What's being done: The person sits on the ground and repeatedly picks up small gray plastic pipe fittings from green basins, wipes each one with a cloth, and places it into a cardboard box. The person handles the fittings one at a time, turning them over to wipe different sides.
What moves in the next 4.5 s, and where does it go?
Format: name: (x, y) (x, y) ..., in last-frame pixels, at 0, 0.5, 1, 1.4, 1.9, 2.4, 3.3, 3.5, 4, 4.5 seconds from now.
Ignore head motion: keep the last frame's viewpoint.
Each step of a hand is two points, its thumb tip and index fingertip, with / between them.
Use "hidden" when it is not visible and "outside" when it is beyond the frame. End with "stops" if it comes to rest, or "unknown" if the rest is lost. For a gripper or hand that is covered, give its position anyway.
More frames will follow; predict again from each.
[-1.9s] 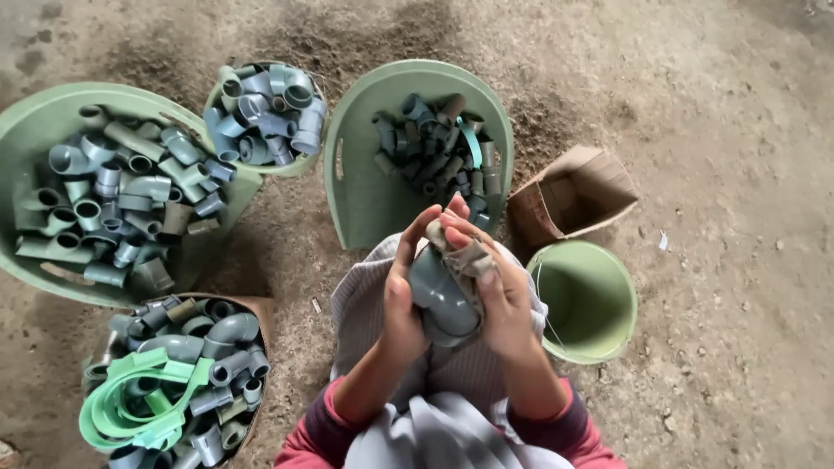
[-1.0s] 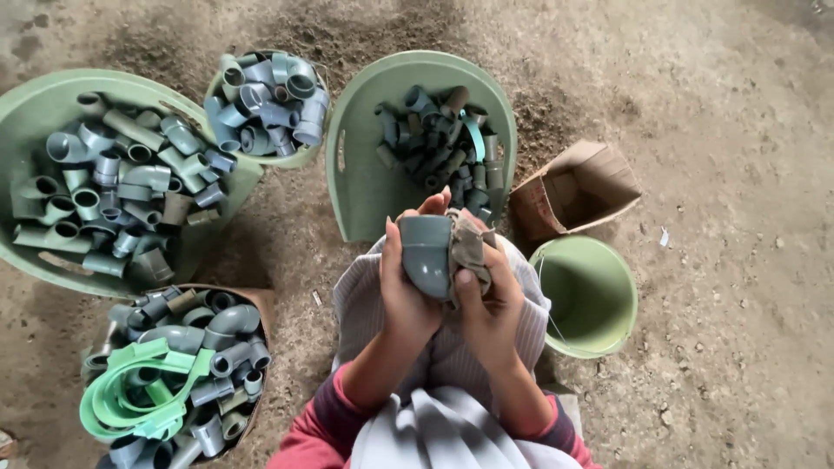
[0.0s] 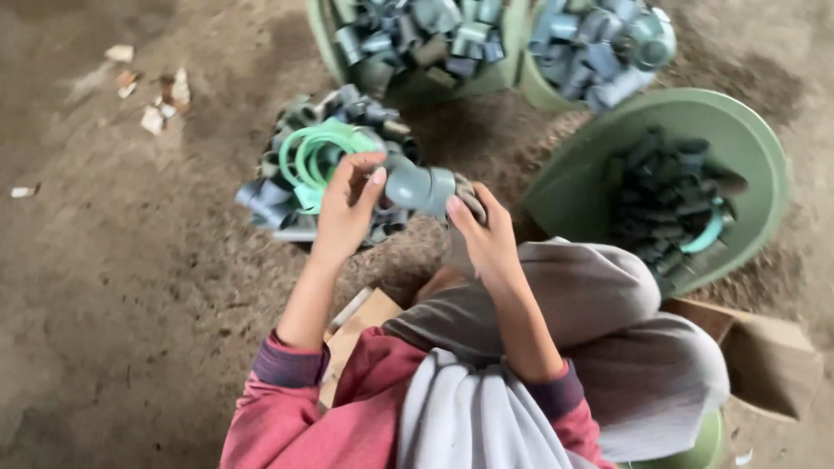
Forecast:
large gray pipe elbow: (417, 188) (413, 138) (415, 143) (418, 142) (415, 149) stops
beige wiping cloth: (464, 219) (433, 169) (437, 167) (441, 167) (785, 267) (620, 235) outside (826, 369) (794, 366) (762, 354)
blue-gray straight pipe adapter: hidden hidden hidden hidden hidden hidden (829, 315) (791, 324) (754, 313) (740, 315)
left hand: (384, 174)/(383, 158) (410, 136)/(409, 112) (407, 161)/(418, 131) (426, 149)/(426, 120) (569, 190)/(570, 181) (598, 213)/(608, 198) (786, 315)/(802, 282) (779, 331)/(786, 298) (735, 324)/(760, 282) (760, 300)/(772, 304)
right hand: (456, 202)/(453, 192) (428, 162)/(434, 144) (435, 175)/(441, 150) (438, 177)/(450, 152) (768, 231)/(763, 258) (623, 209)/(623, 206) outside outside outside (795, 328)/(804, 319)

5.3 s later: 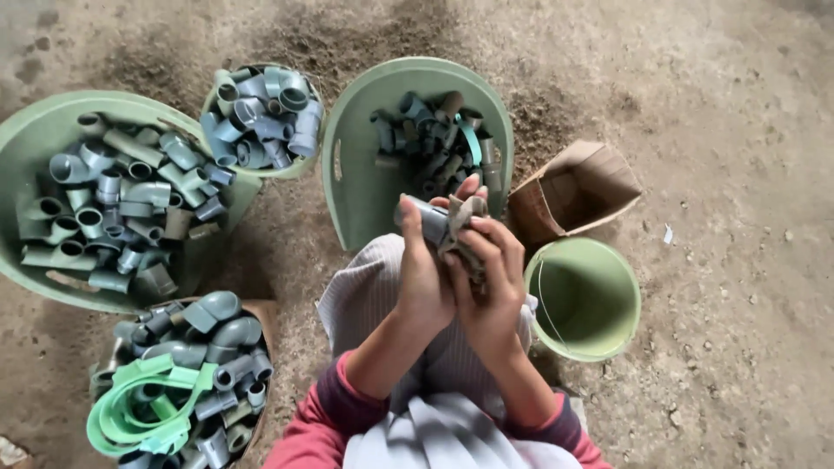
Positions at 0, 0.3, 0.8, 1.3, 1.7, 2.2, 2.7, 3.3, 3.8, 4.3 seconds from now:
beige wiping cloth: (464, 228) (468, 244) (461, 243) (464, 266) (469, 248) (522, 235) (451, 251) (478, 275) (494, 273) (488, 287)
blue-gray straight pipe adapter: (425, 220) (417, 229) (405, 235) (423, 241) (424, 236) (389, 220) (417, 225) (435, 247) (455, 253) (465, 259)
left hand: (409, 203)/(454, 201) (404, 211)/(440, 212) (379, 226)/(416, 221) (416, 236)/(452, 236) (408, 216)/(449, 224) (356, 201)/(399, 208) (395, 213)/(424, 212) (414, 237)/(435, 230) (454, 256)/(437, 235) (474, 270)/(456, 243)
right hand: (448, 252)/(463, 233) (465, 256)/(448, 244) (449, 252)/(440, 239) (454, 266)/(454, 241) (466, 280)/(464, 274) (580, 227)/(593, 216) (436, 254)/(445, 242) (456, 273)/(445, 273) (464, 274)/(492, 262) (464, 264)/(483, 246)

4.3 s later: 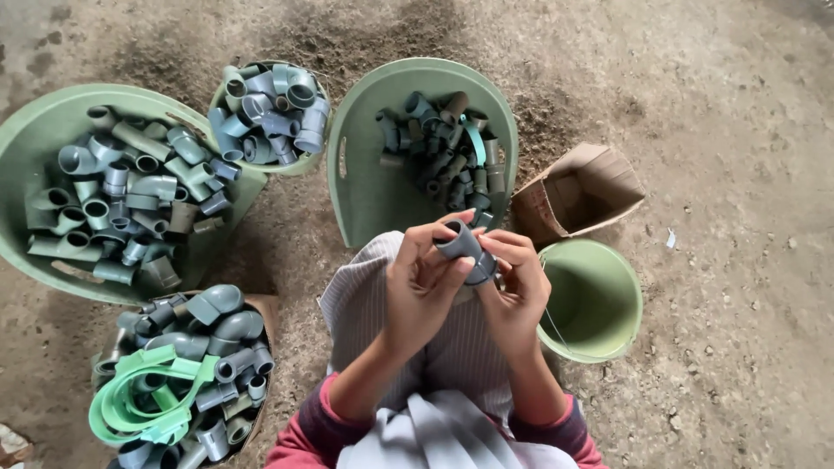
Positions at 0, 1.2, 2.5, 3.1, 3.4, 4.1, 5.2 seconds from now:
beige wiping cloth: (487, 281) (481, 274) (488, 288) (428, 260) (391, 255) (433, 240) (443, 209)
blue-gray straight pipe adapter: (465, 253) (448, 241) (453, 270) (487, 263) (448, 271) (470, 244) (420, 241)
left hand: (474, 263)/(457, 236) (447, 251)/(439, 232) (430, 272)/(429, 272) (377, 247)/(398, 247) (391, 240)/(417, 243) (452, 261)/(452, 214) (454, 223)/(449, 231)
right hand: (465, 258)/(483, 240) (456, 270)/(466, 247) (444, 299)/(486, 253) (467, 283)/(482, 243) (436, 289)/(457, 249) (463, 258)/(478, 226) (443, 257)/(466, 209)

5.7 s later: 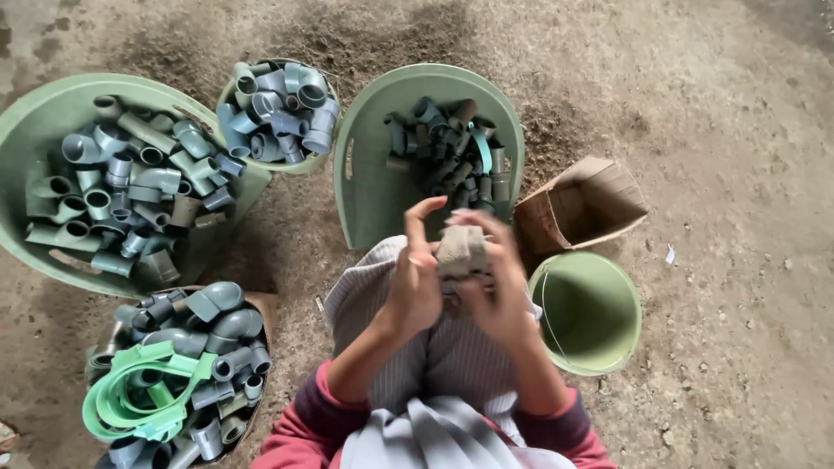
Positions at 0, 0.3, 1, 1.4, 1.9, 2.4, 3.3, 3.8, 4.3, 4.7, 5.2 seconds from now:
beige wiping cloth: (463, 254) (479, 231) (480, 255) (457, 268) (482, 343) (492, 335) (453, 251) (436, 290) (420, 301) (425, 282) (449, 351)
blue-gray straight pipe adapter: (446, 274) (470, 268) (458, 280) (438, 304) (447, 323) (450, 300) (290, 345) (294, 320) (320, 291) (321, 305) (307, 323)
left hand: (425, 264)/(445, 200) (450, 275)/(440, 186) (423, 253)/(471, 226) (434, 250)/(451, 206) (437, 297)/(466, 304) (454, 285)/(457, 272) (362, 282)/(373, 277) (357, 280)/(370, 270) (353, 243)/(378, 256) (348, 242)/(385, 265) (346, 257)/(391, 263)
right hand: (457, 280)/(456, 241) (475, 214)/(464, 222) (463, 248)/(466, 252) (447, 281)/(459, 280) (445, 264)/(450, 272) (466, 265)/(453, 256) (440, 261)/(454, 264) (419, 286)/(434, 285) (430, 330)/(432, 318) (433, 291)/(428, 284) (431, 295)/(421, 292)

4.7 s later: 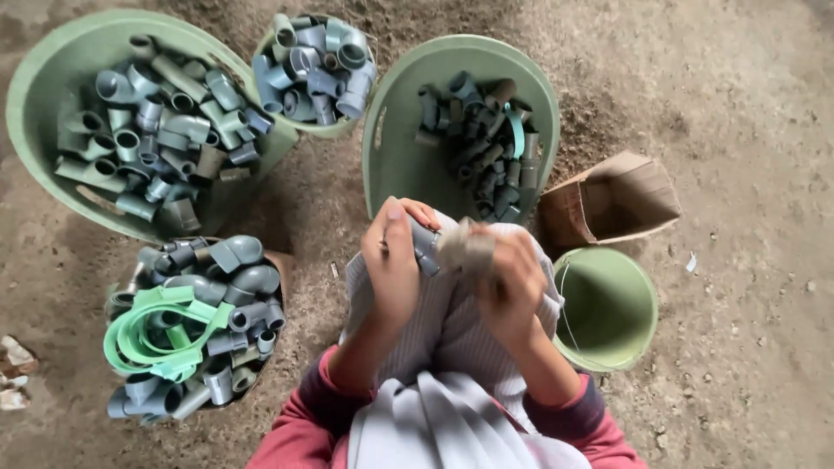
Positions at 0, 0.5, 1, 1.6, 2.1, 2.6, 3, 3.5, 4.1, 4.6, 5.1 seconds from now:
beige wiping cloth: (467, 253) (473, 327) (330, 256) (260, 258) (267, 255) (525, 172) (463, 170) (561, 139) (478, 226) (489, 241) (489, 252)
blue-gray straight pipe adapter: (417, 248) (428, 252) (237, 293) (90, 277) (80, 275) hidden hidden hidden (144, 277) stops
short olive-gray pipe coupling: (427, 138) (427, 138) hidden hidden hidden hidden hidden (468, 144) (452, 210) (455, 221) (457, 219)
left hand: (393, 203)/(426, 231) (394, 217)/(435, 230) (297, 281)/(281, 263) (128, 272)/(119, 260) (141, 258)/(133, 252) (433, 164)/(433, 165) (436, 148)/(439, 140) (467, 126)/(463, 73) (447, 200)/(464, 194) (442, 204)/(473, 195) (444, 193)/(478, 180)
right hand: (476, 263)/(468, 256) (461, 270)/(450, 265) (321, 249)/(324, 229) (233, 228)/(260, 226) (232, 225)/(271, 215) (511, 163)/(524, 150) (454, 155)/(461, 153) (559, 131)/(581, 108) (475, 246)/(482, 233) (494, 265)/(482, 261) (470, 263)/(491, 229)

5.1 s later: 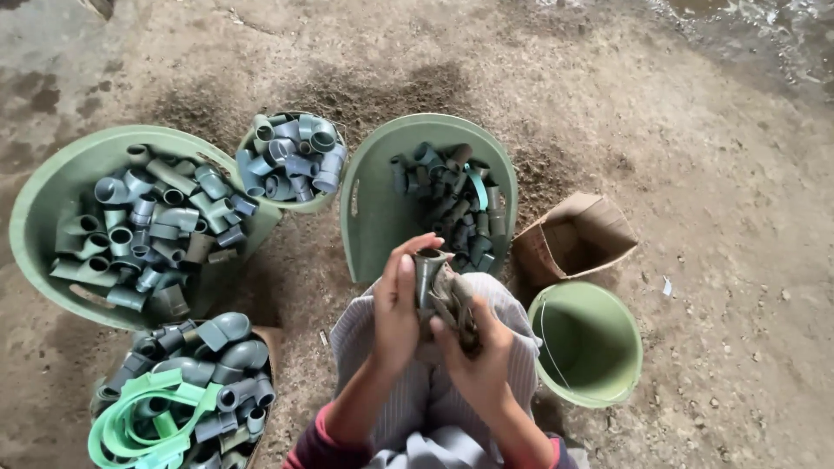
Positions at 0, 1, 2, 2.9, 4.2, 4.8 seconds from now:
beige wiping cloth: (453, 306) (449, 330) (464, 329) (463, 341) (489, 315) (562, 316)
short olive-gray pipe coupling: (429, 280) (424, 285) (426, 297) (428, 313) (418, 302) (438, 332)
left hand: (403, 259)/(433, 243) (412, 264)/(440, 257) (443, 293)/(470, 266) (443, 312)/(485, 268) (387, 273)/(411, 253) (413, 390)/(442, 265)
right hand: (438, 319)/(453, 285) (445, 335)/(448, 330) (468, 320)/(482, 332) (467, 314)/(473, 330) (489, 300)/(494, 318) (556, 318)/(573, 316)

